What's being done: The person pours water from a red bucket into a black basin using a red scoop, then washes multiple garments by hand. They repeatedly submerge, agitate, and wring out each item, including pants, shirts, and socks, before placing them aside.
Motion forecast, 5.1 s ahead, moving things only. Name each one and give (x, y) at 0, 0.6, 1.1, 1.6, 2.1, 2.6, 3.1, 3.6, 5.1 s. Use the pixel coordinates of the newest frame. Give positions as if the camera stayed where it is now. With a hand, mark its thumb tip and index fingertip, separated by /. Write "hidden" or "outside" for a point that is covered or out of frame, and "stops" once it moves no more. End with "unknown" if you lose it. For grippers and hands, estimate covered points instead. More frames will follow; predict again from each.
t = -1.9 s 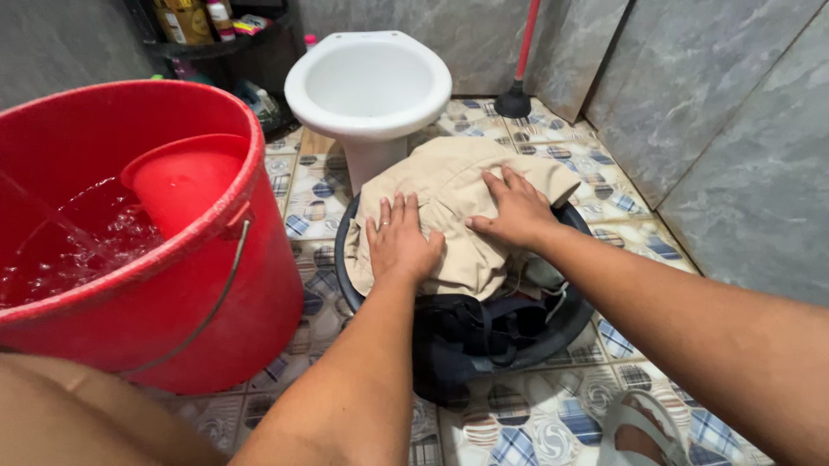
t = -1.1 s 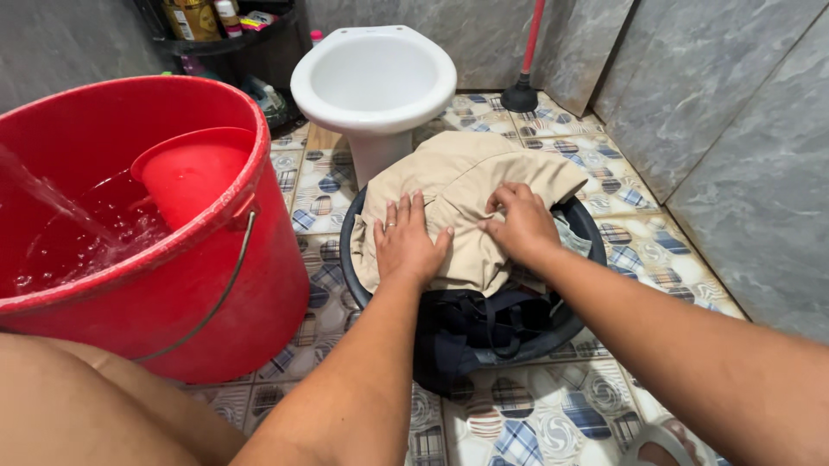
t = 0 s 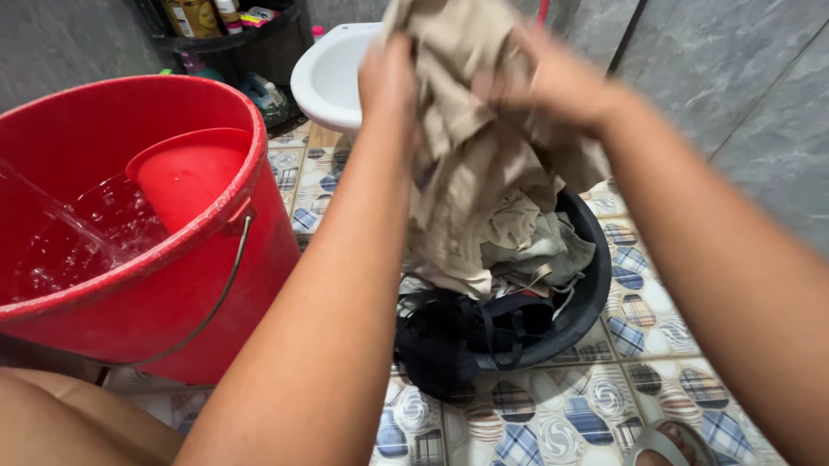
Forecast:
red plastic scoop: (189, 175) (189, 175) (189, 175) (178, 225) (192, 229) (191, 203) (162, 196) (89, 102) (508, 79)
beige pants: (473, 136) (438, 213) (397, 259) (397, 259) (397, 259) (397, 259) (397, 259) (397, 259) (485, 234)
left hand: (406, 46)/(417, 52) (387, 109)/(363, 94) (170, 124)/(173, 126) (200, 196)/(195, 200) (201, 209)/(195, 205) (173, 195)/(169, 182) (154, 201)/(158, 207) (66, 87)/(79, 99) (491, 117)/(488, 135)
right hand: (488, 106)/(485, 45) (435, 168)/(422, 121) (212, 181)/(182, 123) (229, 205)/(221, 211) (225, 202)/(219, 224) (218, 206)/(211, 212) (175, 188)/(189, 185) (221, 155)/(209, 149) (496, 219)/(494, 205)

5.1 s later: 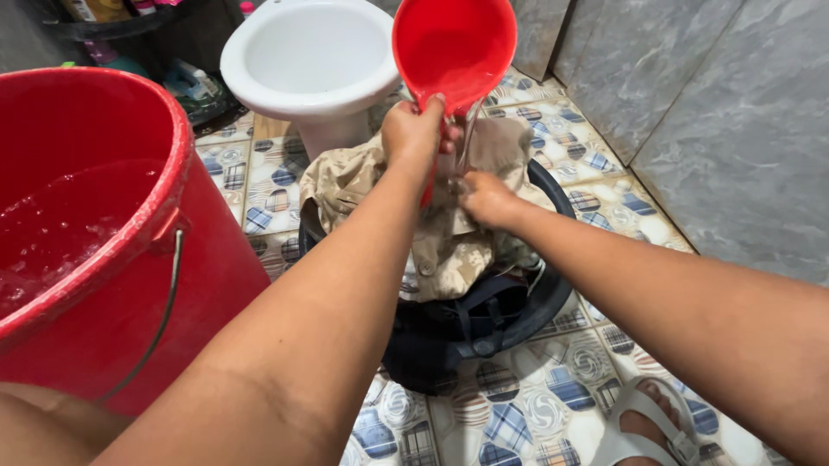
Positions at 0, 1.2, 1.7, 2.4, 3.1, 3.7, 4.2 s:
red plastic scoop: (453, 49) (382, 60) (391, 117) (373, 58) outside outside (80, 241)
beige pants: (447, 220) (424, 221) (452, 216) (432, 209) (343, 307) stops
left hand: (439, 92)/(439, 113) (377, 108)/(345, 118) (385, 157)/(353, 154) (340, 133)/(338, 115) (40, 172)/outside (101, 244)/(99, 239) (100, 233)/(105, 231)
right hand: (457, 200)/(454, 184) (413, 222)/(430, 158) (457, 226)/(470, 180) (441, 199)/(444, 187) (111, 209)/(83, 174) (97, 239)/(101, 226) (93, 251)/(85, 230)

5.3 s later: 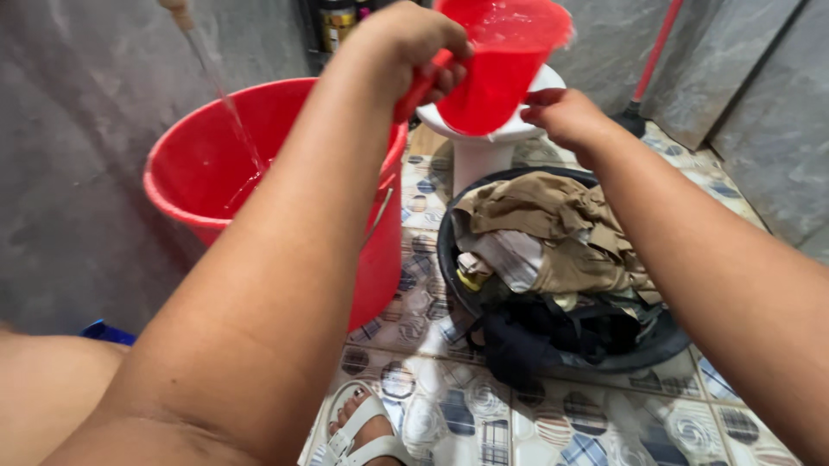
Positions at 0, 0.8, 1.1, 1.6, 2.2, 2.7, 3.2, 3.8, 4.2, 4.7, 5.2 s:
red plastic scoop: (499, 62) (548, 136) (548, 144) (561, 138) (560, 62) (440, 31) (334, 95) (311, 150) (347, 175) (315, 129) (383, 38)
beige pants: (560, 230) (595, 219) (618, 210) (593, 221) (581, 215) (564, 201) (539, 211) stops
left hand: (463, 51)/(461, 63) (512, 151)/(502, 161) (507, 164)/(499, 170) (516, 171)/(516, 152) (499, 101)/(508, 82) (422, 73)/(402, 46) (322, 122)/(327, 128) (313, 183)/(315, 182) (330, 186)/(333, 189) (290, 129)/(289, 134) (341, 6)/(342, 16)
right hand: (528, 115)/(523, 103) (558, 238)/(571, 203) (544, 251)/(576, 198) (563, 247)/(574, 208) (630, 152)/(625, 146) (600, 131)/(593, 121) (457, 145)/(442, 112) (394, 184)/(353, 150) (398, 190)/(353, 153) (434, 154)/(392, 111) (472, 125)/(452, 89)

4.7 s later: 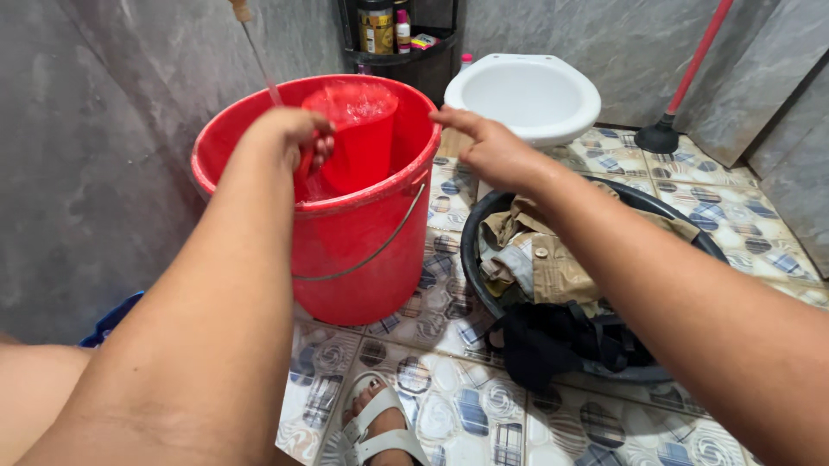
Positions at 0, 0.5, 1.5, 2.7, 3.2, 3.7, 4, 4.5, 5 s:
red plastic scoop: (352, 129) (430, 45) (595, 149) (620, 140) (611, 89) (598, 74) (600, 121) (400, 57) (349, 153)
beige pants: (560, 256) (560, 256) (590, 252) (599, 254) (616, 199) (644, 172) (592, 232) (592, 222) (592, 222)
bundle of white, yellow and grey clothes: (509, 265) (509, 265) (509, 265) (509, 265) (555, 258) (571, 257) (537, 279) (531, 276) (531, 276)
left hand: (329, 128)/(328, 134) (393, 13)/(393, 22) (557, 155)/(538, 164) (562, 186)/(570, 162) (557, 131)/(558, 105) (544, 109)/(540, 95) (540, 156)/(540, 130) (387, 92)/(382, 104) (337, 177)/(336, 182)
right hand: (469, 159)/(431, 116) (509, 133)/(490, 96) (613, 251)/(645, 211) (616, 262)/(656, 257) (659, 171)/(651, 176) (666, 147)/(660, 152) (611, 252)/(644, 233) (509, 166)/(529, 123) (432, 185)/(406, 139)

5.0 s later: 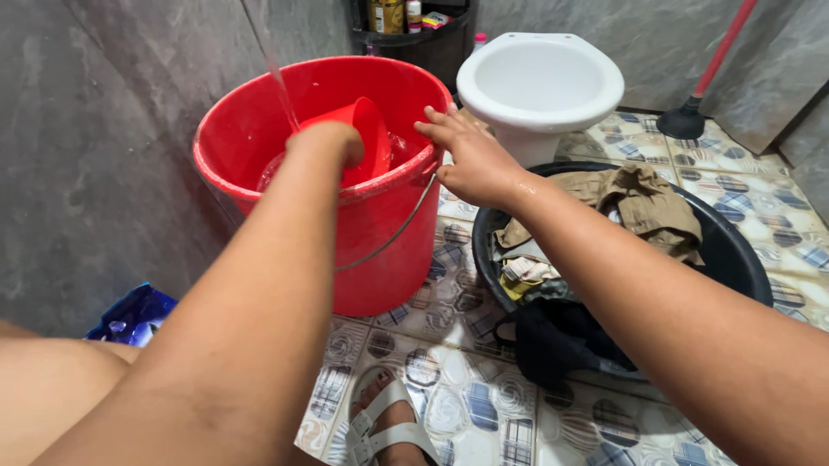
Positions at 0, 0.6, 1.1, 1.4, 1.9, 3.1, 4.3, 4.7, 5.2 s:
red plastic scoop: (356, 136) (385, 160) (356, 124) (363, 66) (537, 54) (598, 142) (602, 56) (595, 67) (505, 38)
beige pants: (635, 210) (635, 210) (635, 210) (635, 210) (635, 210) (667, 203) (666, 122) (598, 199) (600, 206)
bundle of white, yellow and grey clothes: (531, 272) (531, 272) (531, 272) (531, 272) (531, 272) (531, 272) (701, 192) (622, 247) (576, 265)
left hand: (344, 161)/(342, 166) (368, 176)/(369, 177) (329, 118)/(326, 124) (333, 48)/(330, 59) (492, 30)/(489, 41) (540, 159)/(537, 152) (542, 83)/(541, 89) (540, 101)/(535, 100) (460, 55)/(448, 57)
right hand: (443, 170)/(416, 120) (445, 180)/(411, 132) (473, 155)/(436, 107) (499, 133)/(469, 88) (592, 130)/(589, 109) (586, 266)/(588, 224) (751, 108)/(753, 76) (627, 216)/(627, 195) (577, 180)/(564, 156)

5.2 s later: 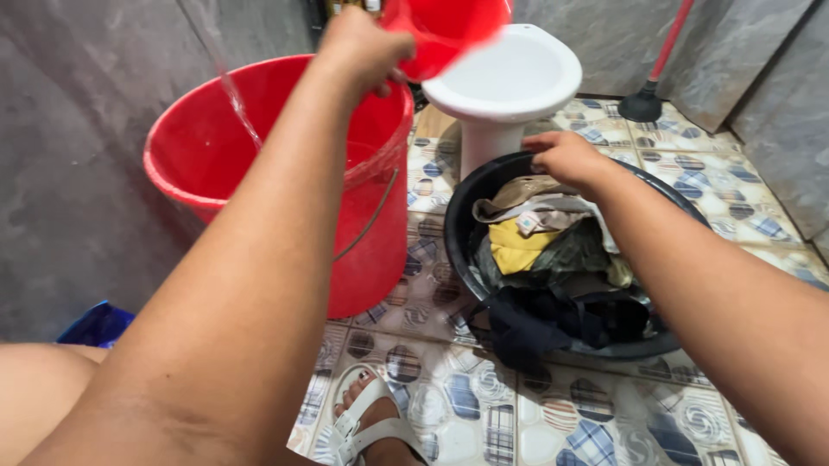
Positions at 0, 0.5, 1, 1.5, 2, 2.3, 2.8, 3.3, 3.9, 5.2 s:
red plastic scoop: (447, 28) (318, 144) (349, 159) (322, 140) (323, 33) (436, 41) (536, 114) (567, 114) (591, 48) (345, 160)
left hand: (404, 48)/(393, 50) (302, 154)/(300, 162) (337, 174)/(333, 171) (290, 133)/(288, 136) (274, 14)/(272, 21) (387, 5)/(382, 15) (512, 105)/(500, 114) (528, 141)/(521, 129) (519, 105)/(531, 88) (326, 168)/(330, 170)
right hand: (535, 167)/(523, 144) (444, 156)/(429, 127) (427, 167)/(412, 133) (444, 142)/(428, 110) (482, 118)/(469, 91) (540, 113)/(536, 100) (601, 173)/(597, 169) (585, 197)/(583, 189) (566, 169)/(560, 166) (385, 158)/(369, 129)

